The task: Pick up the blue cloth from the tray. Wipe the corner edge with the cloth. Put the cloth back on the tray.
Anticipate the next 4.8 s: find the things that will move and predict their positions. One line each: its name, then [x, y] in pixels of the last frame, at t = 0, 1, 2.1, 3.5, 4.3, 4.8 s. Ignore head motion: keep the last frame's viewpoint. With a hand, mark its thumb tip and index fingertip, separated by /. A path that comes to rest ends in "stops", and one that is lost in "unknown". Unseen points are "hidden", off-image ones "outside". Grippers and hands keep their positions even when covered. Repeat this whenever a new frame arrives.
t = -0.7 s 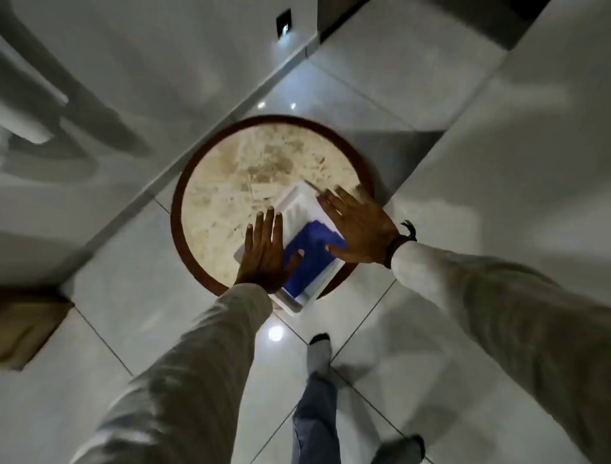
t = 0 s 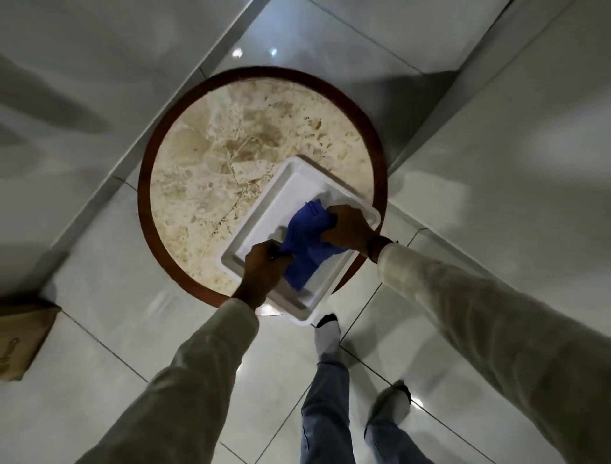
blue cloth: [307, 243] [576, 371] [482, 278] [472, 270] [500, 303] outside
left hand: [289, 258]/[291, 255] [570, 328]/[553, 298] [511, 272]/[535, 284] [510, 276]/[534, 286] [507, 273]/[530, 281] outside
right hand: [324, 234]/[328, 225] [576, 368]/[567, 363] [475, 273]/[483, 273] [467, 270]/[466, 266] [493, 300]/[501, 301] outside

